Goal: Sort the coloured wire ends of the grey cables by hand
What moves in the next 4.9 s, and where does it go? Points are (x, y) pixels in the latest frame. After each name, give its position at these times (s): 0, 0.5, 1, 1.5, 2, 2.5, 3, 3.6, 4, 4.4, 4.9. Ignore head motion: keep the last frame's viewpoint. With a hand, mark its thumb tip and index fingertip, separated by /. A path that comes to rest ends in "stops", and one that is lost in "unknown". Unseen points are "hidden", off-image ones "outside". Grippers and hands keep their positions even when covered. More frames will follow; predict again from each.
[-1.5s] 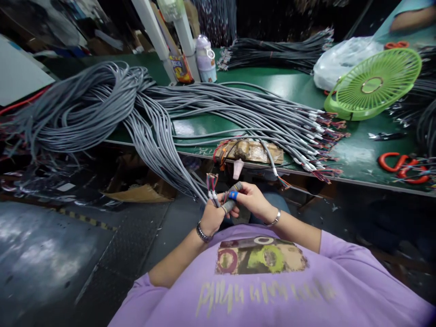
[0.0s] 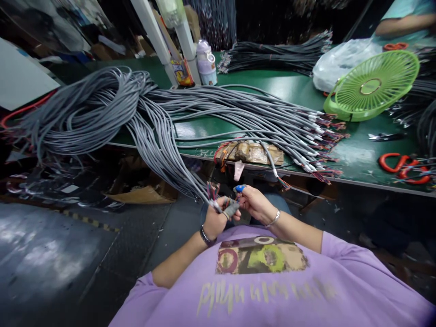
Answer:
left hand: (239, 206)/(236, 209) (234, 200)/(231, 204) (229, 193)/(227, 196) (239, 188)/(236, 191) stops
right hand: (236, 187)/(239, 193) (231, 196)/(235, 197) (246, 177)/(242, 186) (242, 165)/(236, 174) (244, 162)/(235, 175) (246, 159)/(234, 170) (242, 165)/(235, 172) (241, 160)/(233, 168) (244, 161)/(235, 169) (245, 164)/(238, 173) (242, 160)/(235, 169)

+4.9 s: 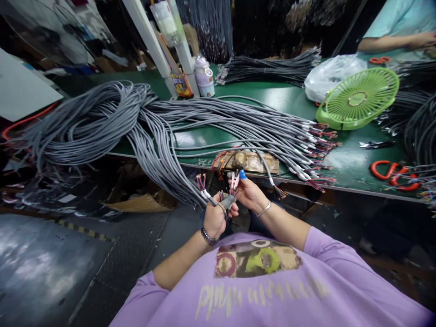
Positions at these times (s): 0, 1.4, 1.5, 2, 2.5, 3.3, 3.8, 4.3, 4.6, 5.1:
left hand: (233, 196)/(232, 200) (235, 204)/(233, 206) (240, 209)/(238, 209) (236, 203)/(236, 207) (234, 201)/(233, 205) (229, 200)/(229, 204) (230, 201)/(229, 204) (231, 197)/(230, 201) stops
right hand: (240, 169)/(233, 178) (237, 197)/(235, 200) (235, 204)/(235, 204) (235, 199)/(239, 201) (234, 199)/(237, 201) (234, 195)/(236, 199) (231, 195)/(234, 198) (238, 174)/(235, 183) (238, 174)/(236, 182) (235, 173)/(234, 183)

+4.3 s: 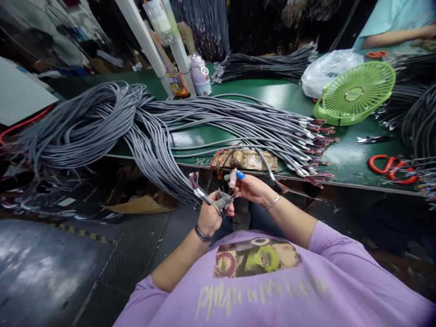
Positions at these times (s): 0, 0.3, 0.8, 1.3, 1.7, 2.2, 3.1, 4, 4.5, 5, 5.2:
left hand: (230, 196)/(229, 199) (232, 194)/(231, 197) (232, 194)/(230, 196) (233, 194)/(232, 197) (230, 197)/(229, 201) (232, 193)/(231, 196) (228, 193)/(228, 195) (229, 199)/(229, 203) (235, 204)/(235, 206) (231, 199)/(231, 203) (233, 197)/(232, 201)
right hand: (236, 172)/(233, 181) (236, 172)/(234, 181) (233, 171)/(232, 181) (237, 168)/(231, 177) (235, 173)/(231, 179) (238, 166)/(231, 178) (236, 172)/(231, 178) (235, 193)/(233, 196) (231, 199)/(234, 200) (238, 187)/(238, 194) (241, 173)/(236, 183)

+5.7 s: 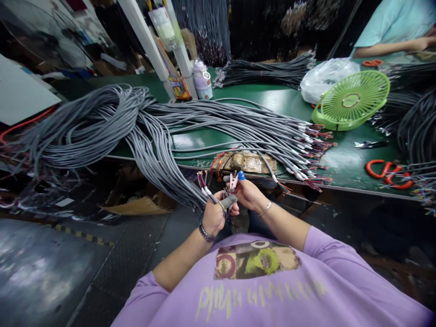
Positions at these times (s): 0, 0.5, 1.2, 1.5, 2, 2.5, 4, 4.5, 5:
left hand: (235, 196)/(234, 199) (236, 198)/(234, 202) (234, 196)/(233, 199) (235, 196)/(233, 200) (232, 198)/(231, 202) (232, 196)/(231, 200) (233, 195)/(231, 198) (231, 200)/(230, 203) (234, 205)/(233, 207)
right hand: (239, 171)/(229, 182) (241, 171)/(229, 181) (236, 173)/(229, 180) (235, 172)/(232, 180) (239, 170)/(231, 179) (240, 172)/(232, 182) (238, 168)/(230, 179) (236, 193)/(234, 198) (235, 202)/(233, 201)

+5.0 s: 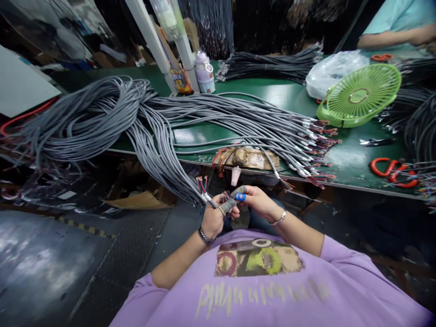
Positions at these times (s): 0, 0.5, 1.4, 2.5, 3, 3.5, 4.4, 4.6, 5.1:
left hand: (236, 200)/(235, 202) (236, 201)/(235, 203) (231, 196)/(229, 201) (234, 192)/(231, 195) (237, 190)/(234, 194) (233, 195)/(230, 199) (235, 190)/(233, 193) (233, 193)/(230, 196) (233, 189)/(231, 193)
right hand: (236, 197)/(235, 197) (233, 195)/(233, 196) (238, 191)/(237, 194) (238, 168)/(231, 177) (238, 167)/(232, 174) (241, 166)/(235, 177) (244, 164)/(232, 175) (242, 165)/(231, 174) (241, 167)/(233, 177)

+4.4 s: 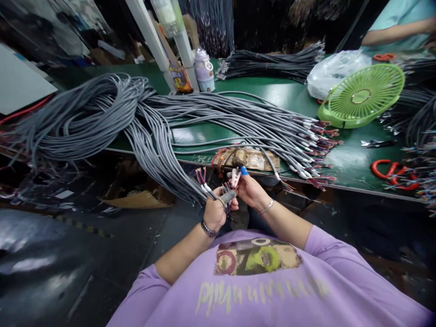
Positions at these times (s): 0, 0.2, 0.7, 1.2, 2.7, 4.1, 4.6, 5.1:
bunch of grey cables with coloured wire ends: (176, 173) (175, 174) (175, 174) (175, 174) (172, 187) hidden (246, 189) (201, 184)
left hand: (235, 191)/(232, 194) (232, 194)/(230, 198) (232, 191)/(231, 195) (233, 191)/(230, 195) (203, 218)/(220, 222) unknown
right hand: (243, 165)/(232, 176) (242, 166)/(231, 175) (241, 168)/(232, 178) (243, 167)/(232, 177) (249, 212)/(249, 213) (243, 215)/(245, 214) (243, 212)/(247, 205) (233, 210)/(241, 210)

